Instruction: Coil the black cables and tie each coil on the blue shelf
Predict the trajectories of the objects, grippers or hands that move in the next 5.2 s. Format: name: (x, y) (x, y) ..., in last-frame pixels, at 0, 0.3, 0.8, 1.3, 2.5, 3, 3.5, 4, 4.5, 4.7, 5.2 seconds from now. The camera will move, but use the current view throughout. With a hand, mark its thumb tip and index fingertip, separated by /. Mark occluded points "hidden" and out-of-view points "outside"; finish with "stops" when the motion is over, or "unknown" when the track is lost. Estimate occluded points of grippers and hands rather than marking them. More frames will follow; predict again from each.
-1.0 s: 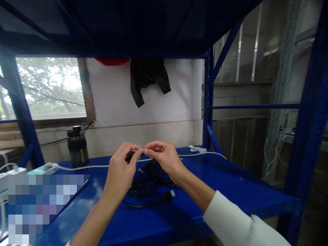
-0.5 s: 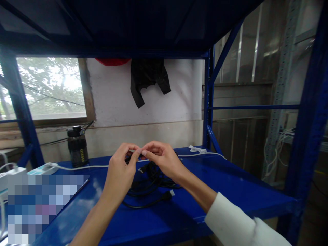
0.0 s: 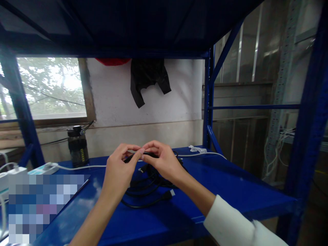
left hand: (143, 149)/(141, 151) (143, 152)/(142, 153) (140, 152)/(141, 155) (143, 154)/(143, 152) (142, 155)/(145, 154) (141, 156)/(145, 156) (141, 156)/(145, 155) (139, 156)/(143, 154) stops

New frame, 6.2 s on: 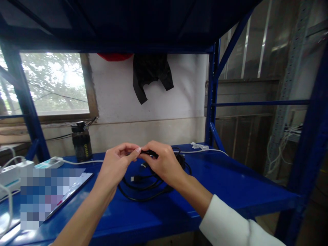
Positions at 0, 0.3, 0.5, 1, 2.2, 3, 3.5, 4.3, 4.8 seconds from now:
short coiled black HDMI cable: (145, 176) (145, 177) (145, 176) (145, 177) (149, 138) (154, 147) (147, 139) (166, 150) (161, 158)
left hand: (143, 150)/(141, 149) (141, 151)/(142, 150) (140, 153)/(141, 149) (137, 156)/(140, 150) (142, 154)/(152, 156) (132, 164)/(145, 163) (144, 161)/(158, 159) unknown
right hand: (139, 153)/(140, 156) (139, 154)/(139, 155) (141, 155)/(138, 150) (140, 155)/(134, 156) (159, 98)/(156, 94) (166, 108)/(165, 105) (158, 108)/(157, 104) (166, 127)/(165, 129) (161, 149)/(159, 149)

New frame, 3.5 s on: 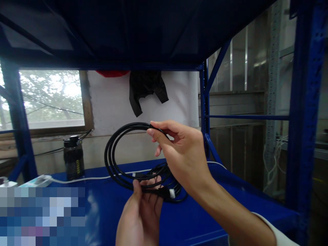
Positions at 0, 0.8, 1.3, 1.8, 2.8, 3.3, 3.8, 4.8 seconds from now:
short coiled black HDMI cable: (139, 159) (161, 166) (157, 173) (164, 182) (166, 174) (169, 173) (179, 169) (170, 157)
thick coil of black cable: (168, 182) (168, 182) (168, 182) (168, 182) (167, 176) (171, 175) (180, 172) (156, 179)
right hand: (149, 130)/(148, 125) (160, 142)/(159, 143) (156, 163)/(155, 163) (159, 165)/(157, 165) (203, 180)/(201, 178) (202, 173)/(202, 175) (146, 158)/(147, 162) (132, 166)/(134, 172)

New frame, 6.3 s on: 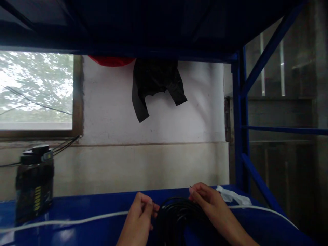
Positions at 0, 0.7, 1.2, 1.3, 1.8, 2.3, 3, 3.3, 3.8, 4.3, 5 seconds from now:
short coiled black HDMI cable: (179, 219) outside outside outside outside outside hidden hidden outside outside outside
thick coil of black cable: (183, 226) (183, 226) (183, 226) (183, 226) (183, 226) (183, 226) (183, 226) (183, 226) (183, 226) (183, 226) outside
small black twist tie: (191, 187) (170, 189) (171, 187) (167, 185) hidden hidden hidden hidden hidden hidden hidden
left hand: (153, 196)/(154, 204) (143, 199)/(148, 203) (146, 194)/(150, 198) (147, 194)/(150, 197) (144, 192)/(149, 197) (144, 185)/(144, 189) (76, 59)/(86, 82) unknown
right hand: (188, 185)/(190, 196) (163, 202)/(169, 195) (164, 199)/(169, 192) (161, 202)/(165, 190) (145, 195)/(147, 201) (143, 191)/(148, 192) (94, 75)/(99, 94) unknown

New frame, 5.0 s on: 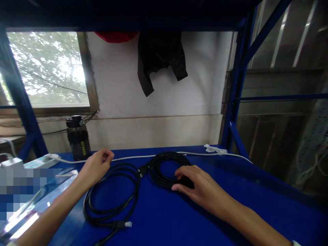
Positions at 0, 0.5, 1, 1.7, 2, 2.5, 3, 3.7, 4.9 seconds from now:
thick coil of black cable: (172, 171) (185, 174) (190, 175) (190, 176) (186, 174) (187, 177) stops
left hand: (115, 157)/(114, 157) (111, 146)/(112, 145) (173, 155)/(171, 161) (188, 171)/(191, 179) (189, 182)/(189, 191) (192, 191)/(191, 192) stops
right hand: (173, 187)/(175, 179) (189, 188)/(191, 184) (193, 190)/(193, 187) (196, 188)/(192, 192) (194, 186)/(191, 190) (196, 184)/(193, 187) (197, 188)/(193, 188) (195, 186)/(191, 189) (196, 187)/(192, 190)

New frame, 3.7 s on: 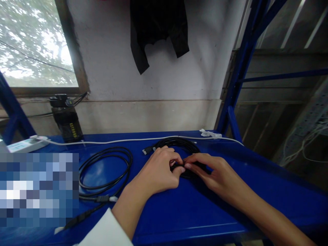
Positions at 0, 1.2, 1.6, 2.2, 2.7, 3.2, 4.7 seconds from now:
thick coil of black cable: (179, 156) (179, 157) (179, 157) (179, 156) (179, 156) (180, 156) (203, 156)
left hand: (183, 168)/(183, 170) (183, 167)/(183, 170) (183, 168)/(183, 171) (185, 170)/(183, 169) (186, 172)/(184, 165) (183, 165)/(183, 163) (172, 151)/(178, 154)
right hand: (186, 165)/(183, 167) (187, 166)/(184, 169) (187, 165)/(182, 166) (187, 165)/(184, 168) (187, 166)/(182, 167) (186, 168)/(183, 167) (212, 165)/(210, 165)

